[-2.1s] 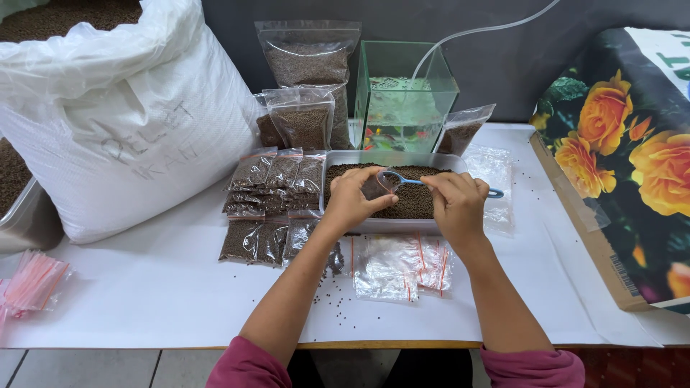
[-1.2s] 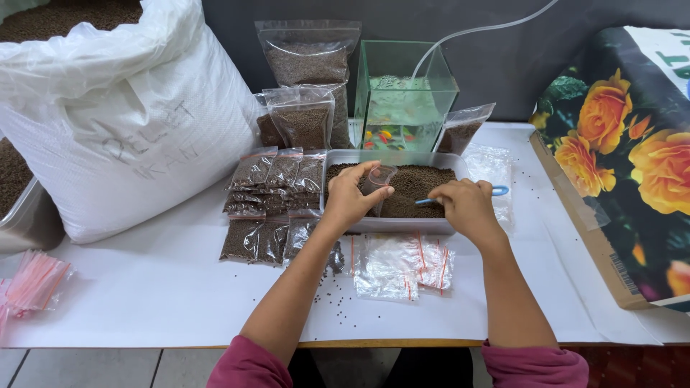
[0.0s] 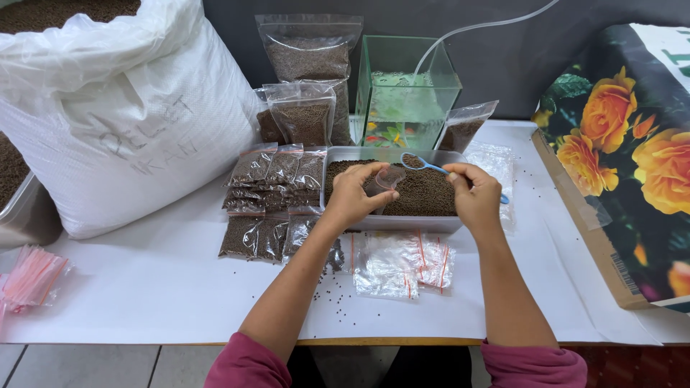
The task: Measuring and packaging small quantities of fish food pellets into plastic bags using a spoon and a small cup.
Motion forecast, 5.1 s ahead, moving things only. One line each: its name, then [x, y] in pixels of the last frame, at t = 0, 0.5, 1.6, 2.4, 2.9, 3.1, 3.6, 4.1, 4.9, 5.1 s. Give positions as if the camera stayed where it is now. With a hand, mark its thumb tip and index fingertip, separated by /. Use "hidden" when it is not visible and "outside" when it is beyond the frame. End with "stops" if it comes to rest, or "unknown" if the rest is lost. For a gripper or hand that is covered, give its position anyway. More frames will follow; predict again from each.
blue plastic spoon: [450, 175] [432, 181] [443, 192] [448, 182] [448, 184] [451, 176] [438, 184] [439, 177] [446, 190] [447, 184]
right hand: [453, 176]/[444, 169] [433, 178]/[424, 176] [442, 193]/[433, 193] [453, 183]/[443, 178] [453, 185]/[443, 179] [455, 178]/[446, 170] [437, 182]/[428, 179] [440, 174]/[429, 175] [443, 188]/[433, 188] [448, 182]/[440, 180]

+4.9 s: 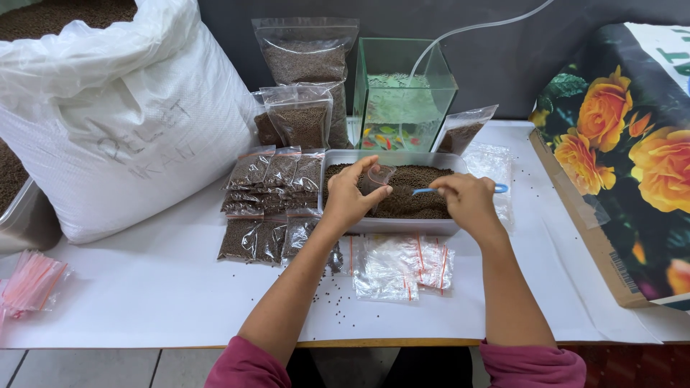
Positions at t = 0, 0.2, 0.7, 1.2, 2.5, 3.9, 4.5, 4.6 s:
blue plastic spoon: [444, 191] [445, 184] [445, 185] [444, 182] [443, 181] [432, 180] [445, 184] [442, 190]
left hand: [389, 191]/[376, 160] [390, 193]/[377, 159] [389, 193]/[377, 160] [390, 193]/[378, 161] [391, 198]/[384, 165] [395, 196]/[388, 164] [383, 181]/[368, 148] [384, 184]/[369, 150]
right hand: [441, 189]/[431, 188] [445, 183]/[437, 181] [448, 185]/[440, 181] [449, 186]/[440, 180] [445, 180]/[437, 175] [433, 178]/[422, 177] [439, 183]/[425, 186] [429, 197]/[418, 199]

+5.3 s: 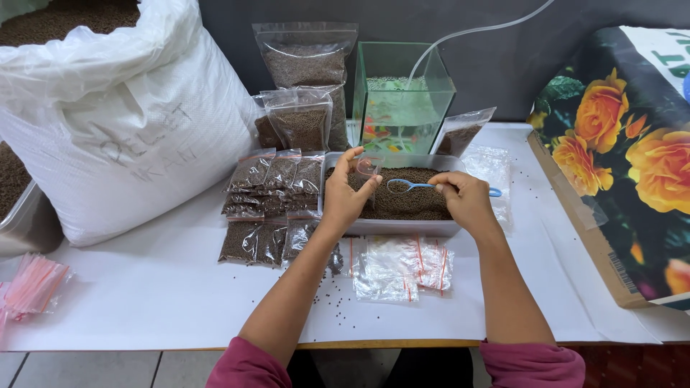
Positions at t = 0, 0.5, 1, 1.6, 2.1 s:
left hand: [380, 178]/[362, 149] [380, 179]/[365, 150] [385, 185]/[373, 157] [392, 194]/[381, 162] [392, 194]/[385, 163]

